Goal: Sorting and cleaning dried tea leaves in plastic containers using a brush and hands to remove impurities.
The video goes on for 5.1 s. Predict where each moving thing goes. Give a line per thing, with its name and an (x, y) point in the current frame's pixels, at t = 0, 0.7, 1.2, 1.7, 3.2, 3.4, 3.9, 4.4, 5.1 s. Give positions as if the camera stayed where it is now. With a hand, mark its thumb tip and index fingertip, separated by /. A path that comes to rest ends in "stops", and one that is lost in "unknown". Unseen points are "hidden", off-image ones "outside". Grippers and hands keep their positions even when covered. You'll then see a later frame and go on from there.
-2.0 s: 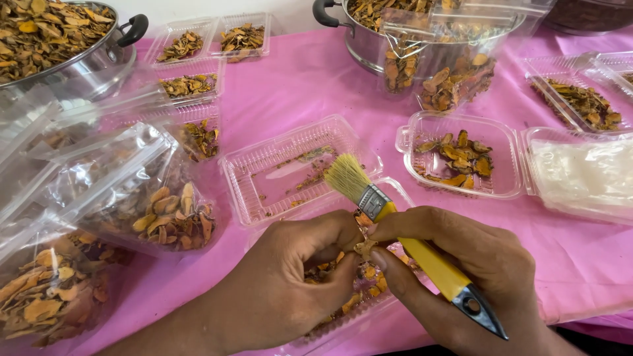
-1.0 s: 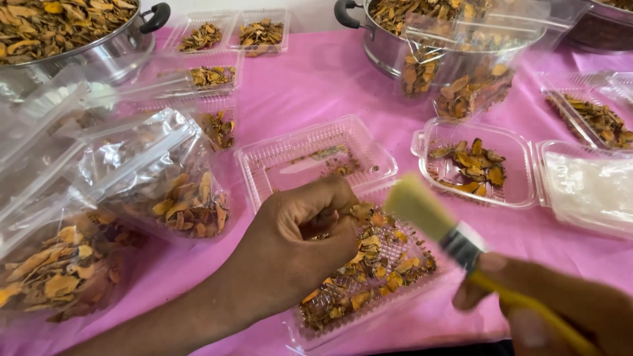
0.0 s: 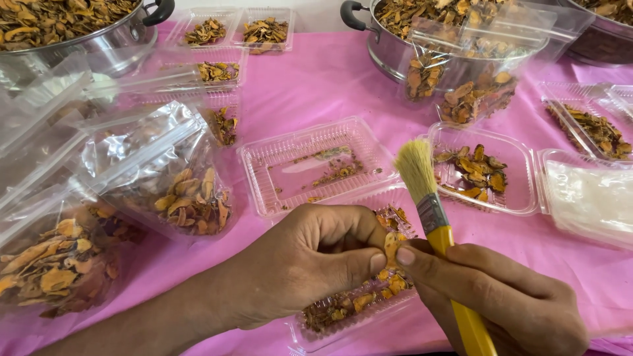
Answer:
yellow-handled paintbrush: (445, 252) (481, 293) (438, 249) (617, 154) (475, 255) (473, 256) (456, 240) (522, 266) (497, 295)
dried orange-brown slice: (393, 246) (373, 219) (388, 236) hidden hidden hidden hidden hidden hidden
dried orange-brown slice: hidden hidden hidden hidden (410, 247) (422, 244) (400, 230) (393, 224) (399, 228)
left hand: (387, 259)/(385, 267) (364, 241)/(358, 241) (379, 257)/(371, 261) (324, 239)/(354, 235) (398, 271)/(408, 236) (412, 267)/(418, 243) (385, 266)/(382, 255) (384, 240)/(383, 241) (382, 231)/(379, 236)
right hand: (407, 273)/(409, 253) (487, 281)/(463, 339) (395, 258)/(401, 231) (569, 144)/(569, 145) (430, 264)/(428, 236) (430, 257)/(430, 239) (420, 249)/(417, 224) (586, 299)/(537, 240) (502, 263)/(464, 234)

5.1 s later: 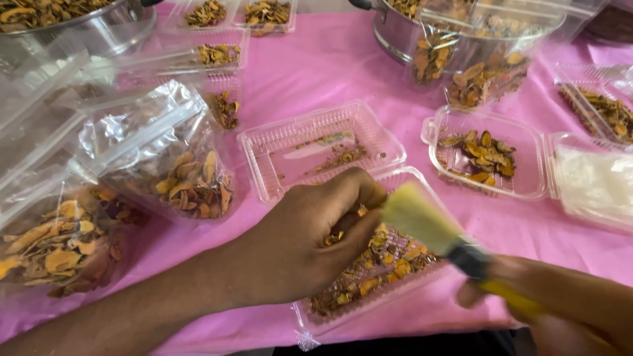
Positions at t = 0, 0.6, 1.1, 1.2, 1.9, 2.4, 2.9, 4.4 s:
yellow-handled paintbrush: (494, 282) (460, 227) (457, 227) (507, 240) (518, 243) (586, 177) (518, 218) (482, 266)
dried orange-brown slice: (395, 214) (401, 218) (396, 231) (394, 231) (398, 238) hidden hidden hidden
left hand: (378, 217)/(374, 221) (389, 236)/(380, 242) (388, 241)/(371, 247) (387, 234)/(369, 243) (389, 236)/(371, 249) (371, 232)/(360, 225) (362, 255)/(349, 244) (376, 215)/(340, 229)
right hand: (501, 249)/(463, 220) (405, 225)/(416, 212) (414, 226)/(408, 215) (491, 249)/(473, 246) (486, 248)/(476, 214) (506, 183)/(517, 161) (488, 220)/(460, 199) (581, 283)/(558, 245)

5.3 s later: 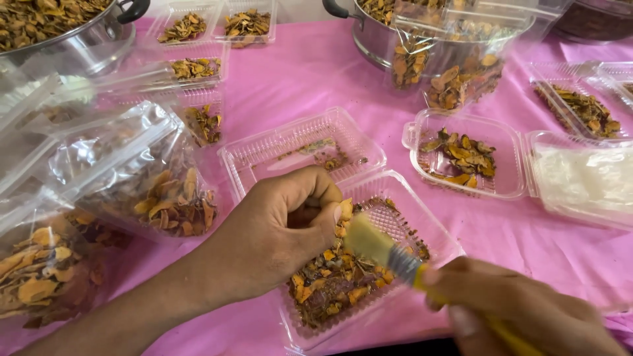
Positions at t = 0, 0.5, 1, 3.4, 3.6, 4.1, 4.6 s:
yellow-handled paintbrush: (440, 289) (413, 241) (533, 298) (508, 244) (508, 248) (459, 199) (418, 189)
dried orange-brown slice: (345, 210) (365, 235) (361, 205) hidden hidden hidden hidden
left hand: (340, 216)/(326, 230) (361, 236)/(348, 254) (353, 214)/(329, 235) (364, 224)/(361, 226) (364, 227)/(353, 240) (349, 227)/(352, 233) (358, 233)/(354, 242)
right hand: (455, 297)/(418, 283) (376, 247)/(378, 234) (552, 294)/(530, 316) (522, 239)/(486, 216) (497, 233)/(472, 219) (462, 246)/(404, 227) (405, 237)/(403, 247)

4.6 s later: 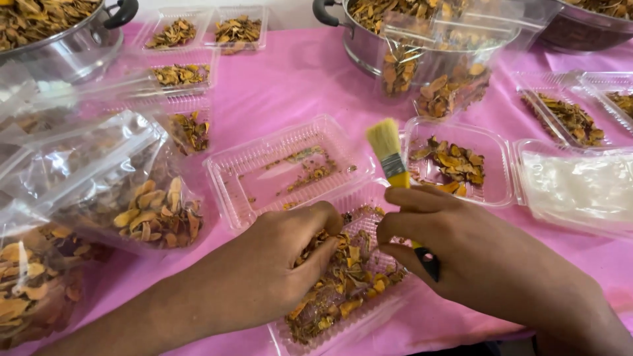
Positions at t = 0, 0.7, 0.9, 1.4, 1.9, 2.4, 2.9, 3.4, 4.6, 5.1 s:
yellow-handled paintbrush: (404, 198) (395, 225) (425, 229) (449, 273) (436, 230) (436, 225) (436, 245) (434, 281) (399, 240) (471, 261)
dried orange-brown slice: hidden (346, 249) (337, 238) (324, 216) (330, 221) (365, 210) hidden hidden hidden hidden
dried orange-brown slice: hidden hidden hidden hidden hidden hidden hidden hidden (363, 249) (350, 244)
left hand: (343, 244)/(339, 252) (341, 253)/(332, 269) (333, 242)/(319, 257) (320, 220)/(314, 233) (330, 226)/(310, 241) (330, 226)/(336, 237) (330, 228)/(321, 245) (329, 222)/(324, 235) (351, 253)/(347, 266) (344, 252)/(314, 266)
right hand: (391, 247)/(389, 256) (349, 255)/(349, 255) (386, 186)/(365, 181) (456, 296)/(448, 303) (414, 221)/(406, 179) (375, 230)/(383, 230) (430, 310)/(402, 247) (439, 309)/(399, 281) (360, 267)/(363, 246) (477, 232)/(463, 226)

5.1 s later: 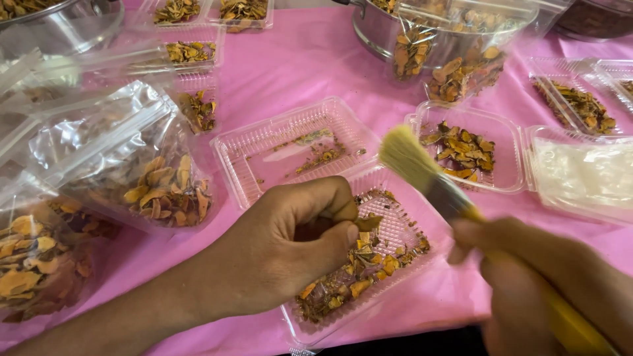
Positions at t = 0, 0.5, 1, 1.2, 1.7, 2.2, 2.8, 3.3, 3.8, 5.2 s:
yellow-handled paintbrush: (490, 242) (437, 287) (422, 230) (431, 240) (464, 256) (429, 230) (496, 186) (454, 247) (453, 260) (458, 271)
dried orange-brown slice: (367, 223) (342, 209) (362, 227) (371, 225) (354, 200) (371, 220) hidden hidden hidden hidden
left hand: (360, 231)/(330, 245) (338, 215)/(314, 233) (346, 230)/(337, 248) (357, 233)/(361, 245) (339, 202)/(333, 232) (360, 224)/(355, 249) (352, 236)/(354, 225) (334, 209)/(342, 191) (300, 225)/(311, 236) (269, 233)/(296, 247)
right hand: (497, 213)/(481, 208) (459, 224)/(479, 247) (371, 238)/(377, 222) (381, 233)/(385, 225) (473, 292)/(433, 243) (378, 238)/(377, 204) (472, 191)/(442, 169) (446, 264)/(427, 232) (447, 279)/(419, 258) (456, 284)/(433, 267)

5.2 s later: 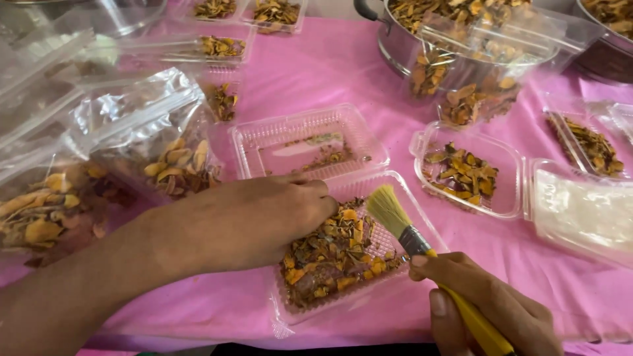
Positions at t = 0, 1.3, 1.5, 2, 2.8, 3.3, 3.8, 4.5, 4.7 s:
yellow-handled paintbrush: (440, 274) (413, 232) (410, 237) (409, 243) (501, 279) (418, 240) (568, 188) (458, 224) (446, 226)
dried orange-brown slice: hidden (358, 220) (358, 226) (364, 235) (355, 213) (367, 234) hidden hidden hidden
left hand: (273, 220)/(296, 236) (351, 215)/(352, 217) (356, 224)/(348, 238) (360, 230)/(357, 244) (354, 221)/(343, 231) (355, 247)/(369, 253) (308, 236)/(292, 230) (273, 265)/(265, 265) (261, 258)/(256, 267)
right hand: (437, 287)/(417, 267) (374, 238)/(377, 217) (371, 232)/(366, 229) (372, 237)/(374, 230) (508, 300)/(449, 290) (372, 249)/(376, 234) (515, 188)/(503, 180) (436, 241)/(418, 220) (427, 246)/(406, 227)

